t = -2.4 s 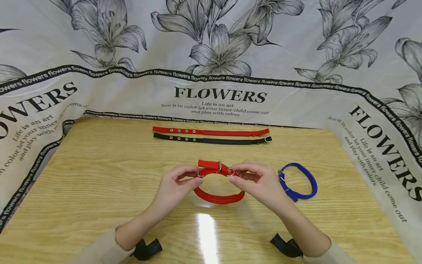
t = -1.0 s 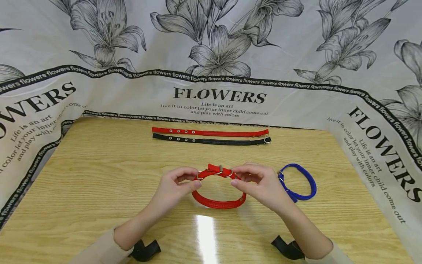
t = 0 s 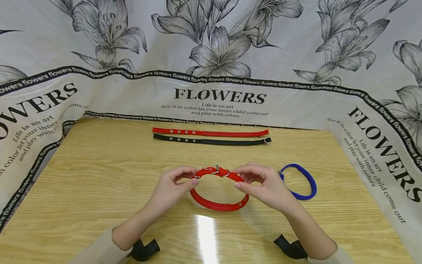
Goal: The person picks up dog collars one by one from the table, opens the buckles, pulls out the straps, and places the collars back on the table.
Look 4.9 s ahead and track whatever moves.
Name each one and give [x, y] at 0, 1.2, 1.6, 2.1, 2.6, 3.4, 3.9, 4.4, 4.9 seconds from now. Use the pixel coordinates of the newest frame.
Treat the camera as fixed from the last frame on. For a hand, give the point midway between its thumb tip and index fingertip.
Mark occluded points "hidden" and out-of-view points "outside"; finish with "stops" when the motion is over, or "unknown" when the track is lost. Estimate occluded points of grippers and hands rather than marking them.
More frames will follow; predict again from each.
red dog collar: [218, 207] [211, 199] [210, 199] [210, 186] [212, 178] [220, 154] [219, 146] [216, 147] [216, 150]
left hand: [206, 177] [190, 164] [185, 155] [181, 162] [174, 153] [163, 146] [161, 141] [160, 137] [162, 140]
right hand: [241, 178] [252, 174] [258, 167] [267, 161] [274, 153] [290, 141] [290, 145] [282, 149] [277, 148]

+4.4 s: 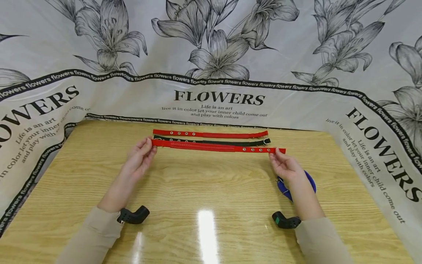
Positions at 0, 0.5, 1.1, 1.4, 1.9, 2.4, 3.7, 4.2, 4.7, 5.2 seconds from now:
left hand: [160, 138] [162, 142] [164, 143] [164, 143] [164, 141] [164, 141] [162, 135] [194, 146] [233, 162] [262, 170]
right hand: [281, 149] [276, 149] [276, 146] [277, 147] [276, 148] [276, 149] [300, 149] [314, 161] [319, 173] [315, 176]

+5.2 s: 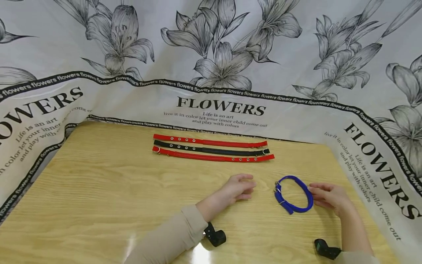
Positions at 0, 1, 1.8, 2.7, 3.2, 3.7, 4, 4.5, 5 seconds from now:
blue dog collar: [295, 194] [278, 191] [244, 183] [225, 178] [228, 181] [221, 186] [220, 190] [219, 196] [220, 201]
left hand: [261, 179] [264, 185] [234, 177] [214, 176] [215, 179] [218, 184] [218, 189] [220, 195] [221, 199]
right hand: [313, 187] [296, 188] [263, 177] [217, 194] [221, 195] [225, 191] [223, 191] [222, 196] [221, 201]

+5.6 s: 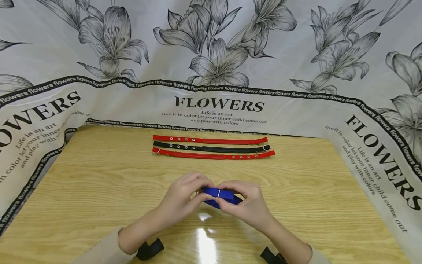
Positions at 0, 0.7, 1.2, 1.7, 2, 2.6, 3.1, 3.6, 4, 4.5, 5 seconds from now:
blue dog collar: [220, 198] [221, 201] [218, 203] [216, 206] [214, 204] [208, 197] [207, 200] [207, 200] [202, 199] [199, 197] [199, 200]
left hand: [221, 193] [219, 189] [216, 187] [210, 178] [211, 181] [217, 189] [218, 192] [212, 194] [207, 190] [204, 189] [203, 190]
right hand: [223, 195] [228, 192] [228, 191] [227, 189] [225, 189] [237, 180] [229, 186] [233, 183] [235, 181] [240, 180] [243, 178]

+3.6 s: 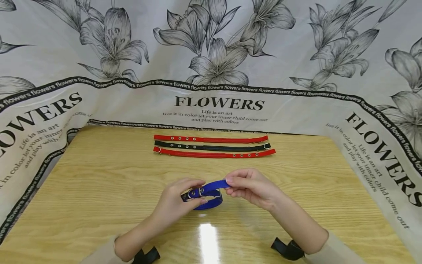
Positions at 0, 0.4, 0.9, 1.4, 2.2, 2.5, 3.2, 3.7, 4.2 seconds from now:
left hand: [213, 192] [207, 188] [204, 187] [204, 189] [203, 187] [203, 185] [205, 183] [204, 184] [202, 184]
right hand: [233, 180] [236, 179] [241, 178] [244, 176] [244, 167] [232, 181] [224, 190] [228, 186] [232, 183]

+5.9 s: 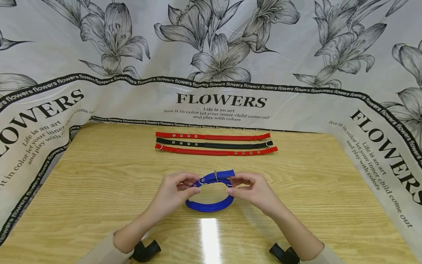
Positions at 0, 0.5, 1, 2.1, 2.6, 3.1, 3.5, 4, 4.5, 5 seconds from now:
blue dog collar: [210, 207] [214, 212] [214, 209] [212, 212] [212, 210] [212, 209] [213, 208] [214, 208] [217, 215] [215, 191]
left hand: [207, 186] [211, 187] [206, 185] [214, 184] [213, 184] [210, 184] [209, 184] [204, 183] [189, 169] [177, 166]
right hand: [234, 185] [234, 186] [239, 181] [230, 187] [229, 185] [233, 183] [235, 182] [240, 180] [249, 175] [259, 170]

